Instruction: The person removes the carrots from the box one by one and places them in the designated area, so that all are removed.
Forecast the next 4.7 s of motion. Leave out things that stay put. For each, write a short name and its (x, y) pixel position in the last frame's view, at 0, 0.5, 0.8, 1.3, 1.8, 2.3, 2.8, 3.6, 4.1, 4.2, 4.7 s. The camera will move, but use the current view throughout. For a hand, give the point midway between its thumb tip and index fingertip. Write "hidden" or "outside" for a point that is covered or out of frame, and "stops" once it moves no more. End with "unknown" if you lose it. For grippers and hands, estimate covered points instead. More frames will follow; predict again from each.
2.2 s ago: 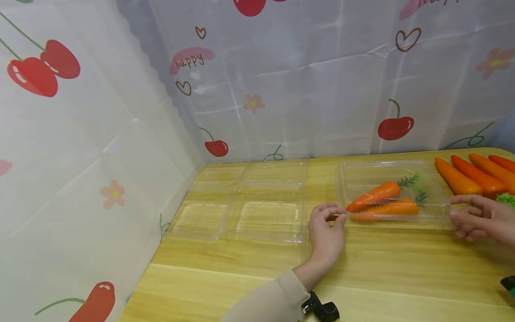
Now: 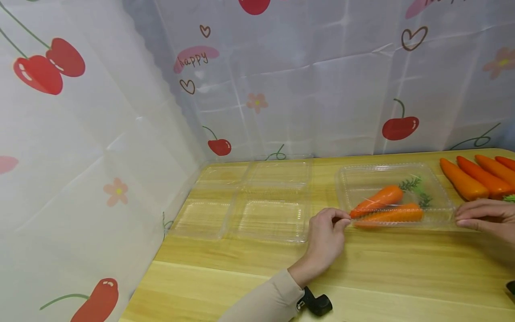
clear plastic clamshell box: (395, 198) (395, 198) (396, 199) (395, 199) (397, 198) (398, 198) (396, 192) (393, 185) (394, 182) stops
left hand: (352, 219) (349, 219) (349, 218) (348, 217) (348, 212) (348, 193) (347, 172) (332, 142) (331, 137) (332, 137) (335, 142)
right hand: (457, 214) (456, 218) (456, 219) (458, 219) (462, 216) (467, 192) (467, 160) (465, 139) (453, 132) (450, 132) (434, 137)

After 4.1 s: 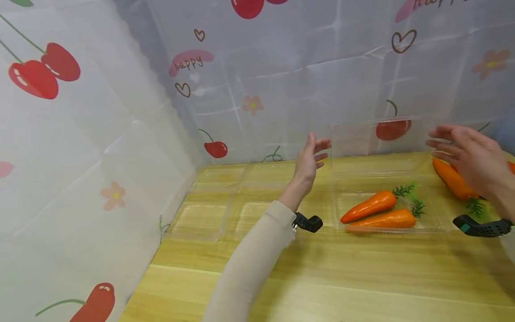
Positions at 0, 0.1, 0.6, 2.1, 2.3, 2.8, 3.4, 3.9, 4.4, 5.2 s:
clear plastic clamshell box: (386, 182) (386, 182) (384, 180) (385, 193) (385, 194) (384, 196) stops
left hand: (325, 138) (326, 138) (329, 143) (333, 163) (333, 165) (338, 172) (343, 180) (347, 199) (353, 219) (356, 231)
right hand: (443, 132) (440, 132) (426, 137) (415, 162) (416, 163) (416, 168) (422, 168) (417, 166) (401, 171) (384, 195)

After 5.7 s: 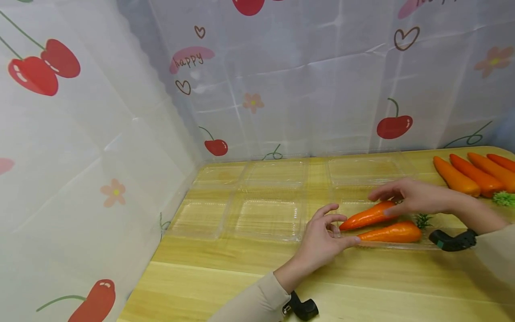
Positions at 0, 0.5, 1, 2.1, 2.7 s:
reddish-orange toy carrot: (372, 216) (372, 214) (372, 213) (397, 190) (429, 188)
right hand: (377, 207) (376, 214) (377, 215) (402, 193) (434, 191)

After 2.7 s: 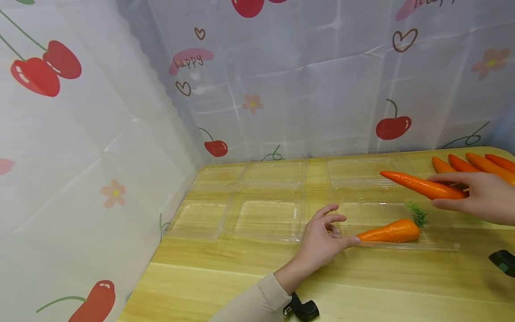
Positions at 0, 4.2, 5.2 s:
reddish-orange toy carrot: (428, 188) hidden (507, 222)

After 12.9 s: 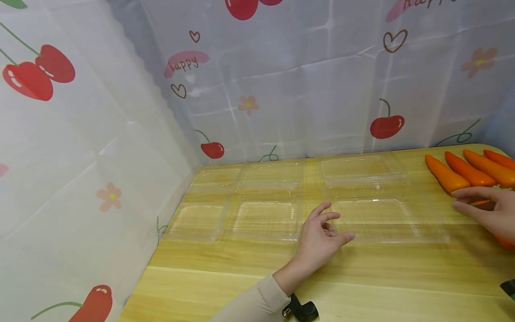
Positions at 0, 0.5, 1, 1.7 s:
left hand: (350, 226) (347, 223) (340, 220) unknown
right hand: (455, 195) (434, 204) (428, 201) unknown

